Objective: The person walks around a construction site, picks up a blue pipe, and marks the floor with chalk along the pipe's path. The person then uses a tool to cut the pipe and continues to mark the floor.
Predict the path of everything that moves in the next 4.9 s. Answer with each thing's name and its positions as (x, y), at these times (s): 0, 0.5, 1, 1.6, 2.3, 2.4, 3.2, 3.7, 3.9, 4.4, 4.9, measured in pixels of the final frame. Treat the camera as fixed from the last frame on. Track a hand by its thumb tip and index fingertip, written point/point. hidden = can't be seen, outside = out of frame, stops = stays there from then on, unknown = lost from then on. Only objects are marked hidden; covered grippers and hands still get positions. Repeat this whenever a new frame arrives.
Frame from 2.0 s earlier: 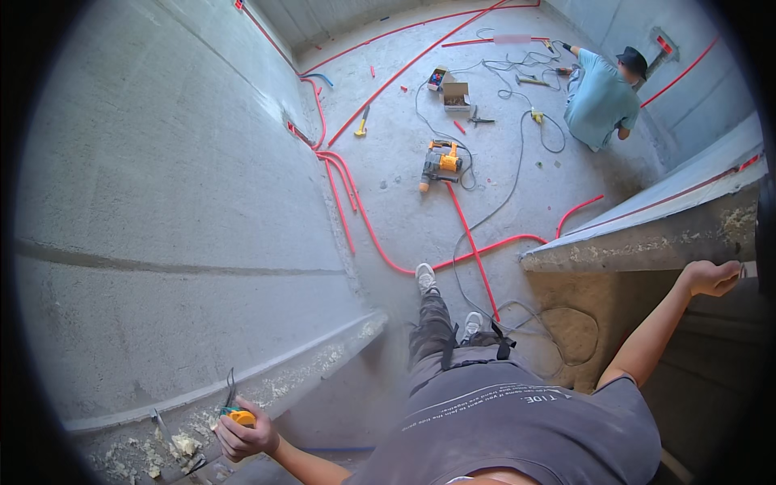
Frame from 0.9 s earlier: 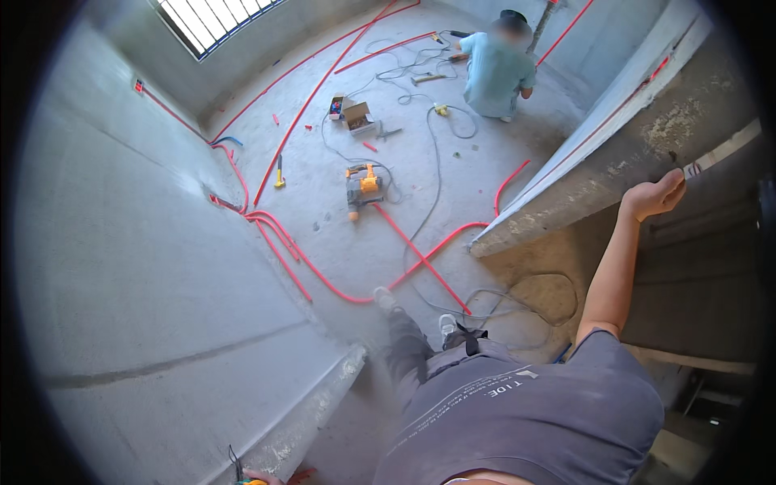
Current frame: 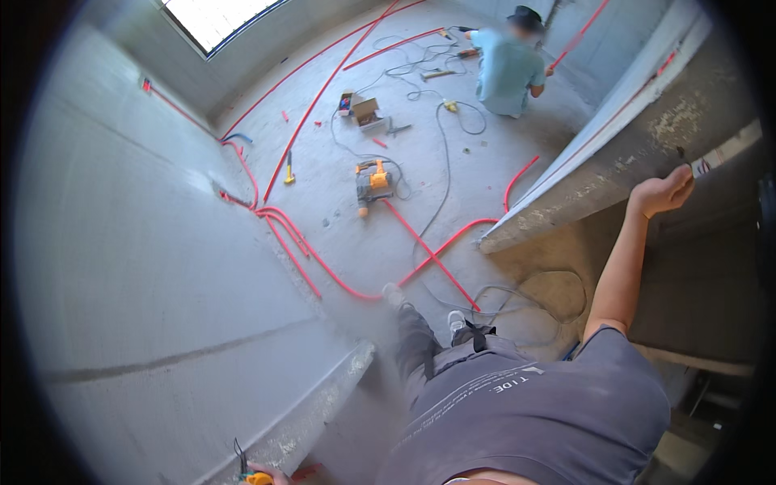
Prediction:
orange and teal pipe cutter: (250, 473) (252, 477) (269, 425) (307, 327) (273, 295) (265, 292) hidden hidden hidden hidden hidden
left hand: (248, 464)/(240, 483) (249, 464)/(241, 484) (268, 412)/(251, 420) (314, 324)/(306, 324) (272, 292)/(268, 296) (264, 286)/(261, 292) (222, 195)/(221, 200) (213, 166)/(214, 168) (219, 141)/(220, 143) (232, 96)/(235, 96) (237, 70)/(235, 72)
right hand: (688, 170)/(680, 163) (687, 170)/(675, 166) (689, 167)/(682, 165) (683, 182)/(681, 188) (409, 225)/(417, 231) (391, 179)/(397, 185) (340, 183)/(343, 189) (302, 163)/(305, 170) (294, 161)/(298, 169) (291, 104)/(293, 112) (221, 132)/(221, 135)

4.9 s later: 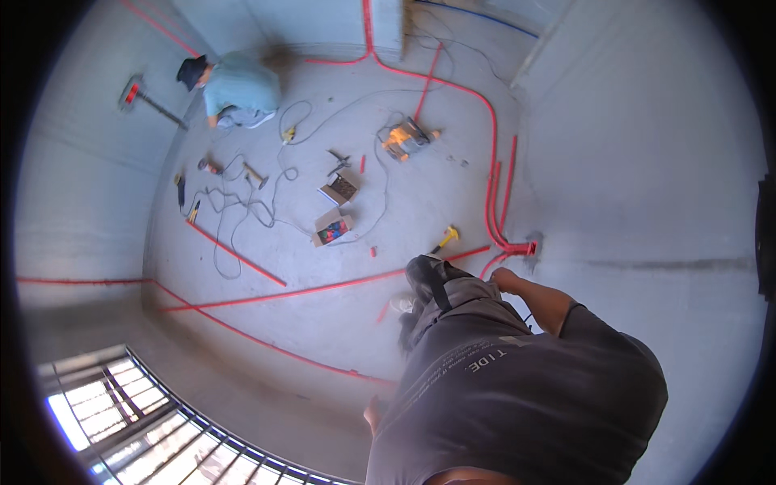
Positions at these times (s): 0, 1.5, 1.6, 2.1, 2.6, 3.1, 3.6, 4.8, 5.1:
left hand: (375, 395)/(381, 398) (399, 378)/(395, 376) (399, 374)/(395, 371) (406, 372)/(404, 369) (410, 366)/(408, 364) (416, 360)/(415, 369) (417, 368)/(415, 374) (417, 371)/(416, 379) (411, 370)/(410, 377)
right hand: (491, 288)/(492, 286) (493, 282)/(496, 285) (492, 280)/(495, 283) (495, 276)/(495, 276) (493, 269)/(496, 273) (495, 267)/(499, 269) (495, 267)/(499, 271) (489, 272)/(492, 276) (487, 273)/(491, 275)

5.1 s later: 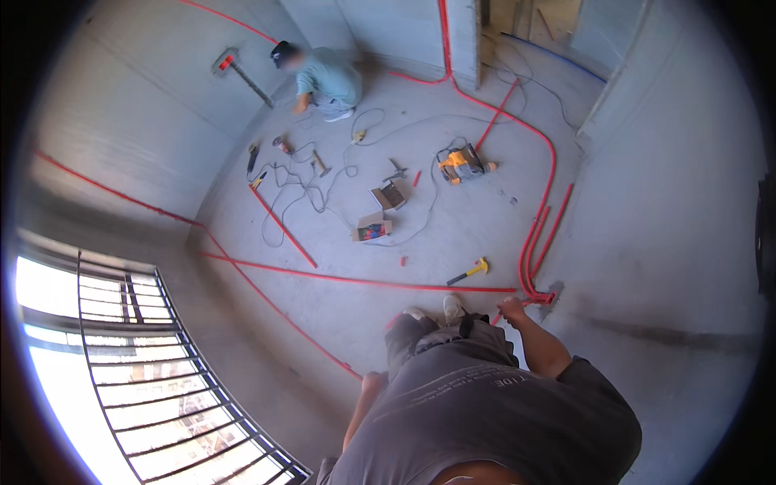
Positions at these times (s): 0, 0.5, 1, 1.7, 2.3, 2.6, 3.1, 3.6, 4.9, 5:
orange and teal pipe cutter: hidden hidden hidden hidden hidden (343, 358) (351, 329) hidden (505, 97) (503, 95)
left hand: (386, 371)/(384, 379) (378, 375)/(373, 377) (377, 361)/(371, 365) (370, 379)/(364, 381) (357, 367)/(352, 367) (354, 346)/(347, 351) (357, 321)/(352, 325) (348, 296)/(355, 292) (508, 108)/(506, 104) (506, 106)/(506, 104)
right hand: (496, 306)/(500, 310) (499, 321)/(499, 318) (497, 317)/(496, 315) (490, 316)/(494, 319) (494, 329)/(496, 334) (486, 361)/(488, 367) (495, 331)/(494, 336) (486, 318)/(490, 327) (409, 193)/(404, 194) (409, 192)/(403, 192)

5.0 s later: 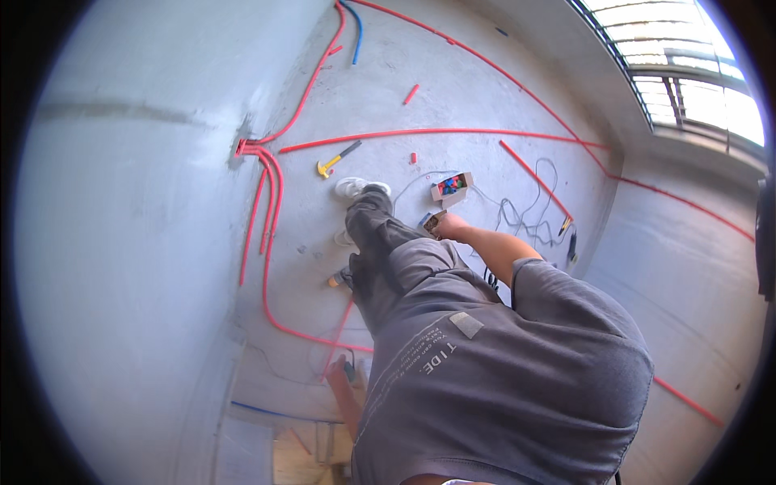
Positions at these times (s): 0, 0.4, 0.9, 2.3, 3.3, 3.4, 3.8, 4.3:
orange and teal pipe cutter: (348, 367) (348, 334) (412, 337) hidden (241, 363) (241, 359) (230, 326) hidden
left hand: (342, 357)/(342, 358) (341, 325)/(343, 324) (401, 333)/(405, 335) (342, 386)/(348, 379) (246, 364)/(239, 358) (245, 358)/(238, 351) (234, 323)/(231, 321) (252, 313)/(247, 313)
right hand: (434, 234)/(439, 232) (426, 194)/(430, 195) (356, 179)/(359, 177) (241, 373)/(239, 367) (327, 413)/(325, 413) (335, 406)/(333, 407) (361, 374)/(360, 373) (386, 326)/(382, 328)

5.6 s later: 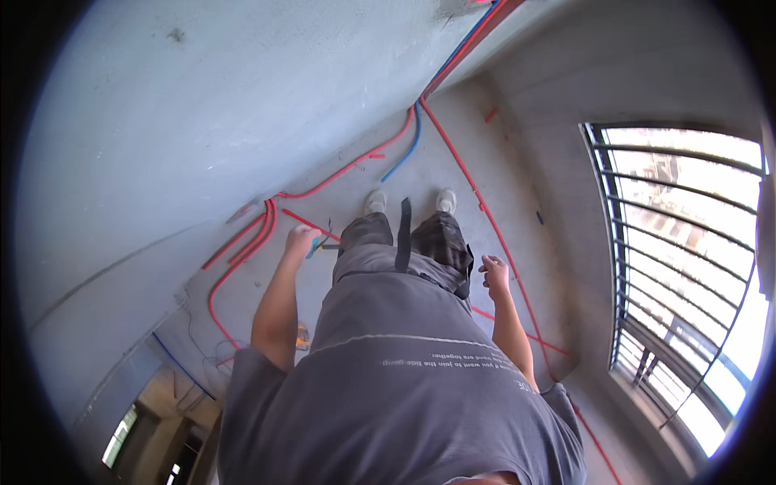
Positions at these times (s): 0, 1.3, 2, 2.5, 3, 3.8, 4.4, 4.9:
orange and teal pipe cutter: (318, 244) (434, 279) (453, 288) (449, 269) (434, 248) (515, 219) (519, 211) (504, 218)
left hand: (320, 233)/(317, 236) (430, 273)/(428, 280) (449, 281)/(446, 288) (444, 264)/(441, 272) (429, 245)/(431, 251) (502, 218)/(504, 221) (506, 210)/(509, 214) (494, 216)/(495, 220)
right hand: (485, 258)/(482, 261) (518, 154)/(518, 156) (517, 151)/(519, 153) (498, 127)/(500, 130) (455, 102)/(459, 104) (432, 96)/(434, 97) (423, 101)/(428, 101) (428, 96)/(433, 95)

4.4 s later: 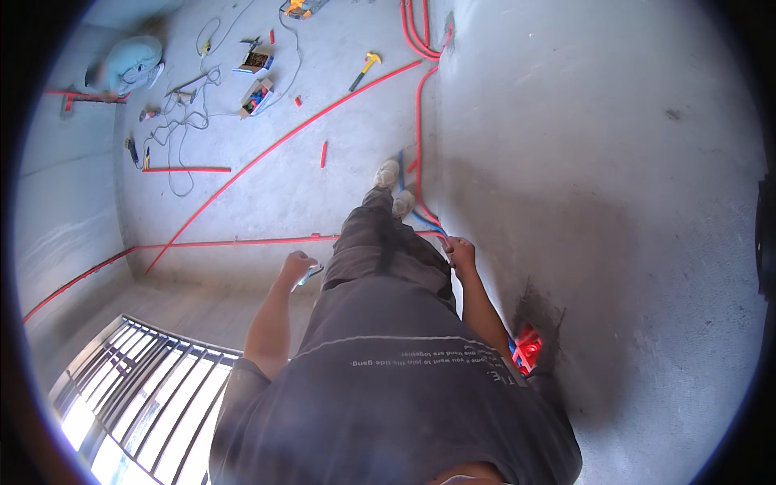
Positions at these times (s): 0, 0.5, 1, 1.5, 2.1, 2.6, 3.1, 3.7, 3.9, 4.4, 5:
orange and teal pipe cutter: (308, 274) (308, 256) (310, 253) (311, 254) (310, 254) (307, 250) (308, 253) (309, 256) (309, 256) (307, 252) (291, 229)
left hand: (314, 262)/(309, 262) (315, 247)/(309, 247) (316, 244)/(310, 244) (317, 244)/(311, 244) (317, 244)/(310, 244) (313, 240)/(307, 240) (315, 242)/(308, 243) (316, 246)/(310, 246) (315, 245)/(310, 245) (315, 240)/(309, 241) (298, 215)/(294, 218)
right hand: (449, 238)/(447, 242) (450, 244)/(448, 249) (450, 240)/(448, 245) (448, 240)/(447, 245) (448, 234)/(445, 240) (447, 227)/(443, 233) (448, 236)/(446, 242) (446, 235)/(445, 242) (446, 235)/(445, 240) (447, 229)/(445, 235) (445, 199)/(444, 204)

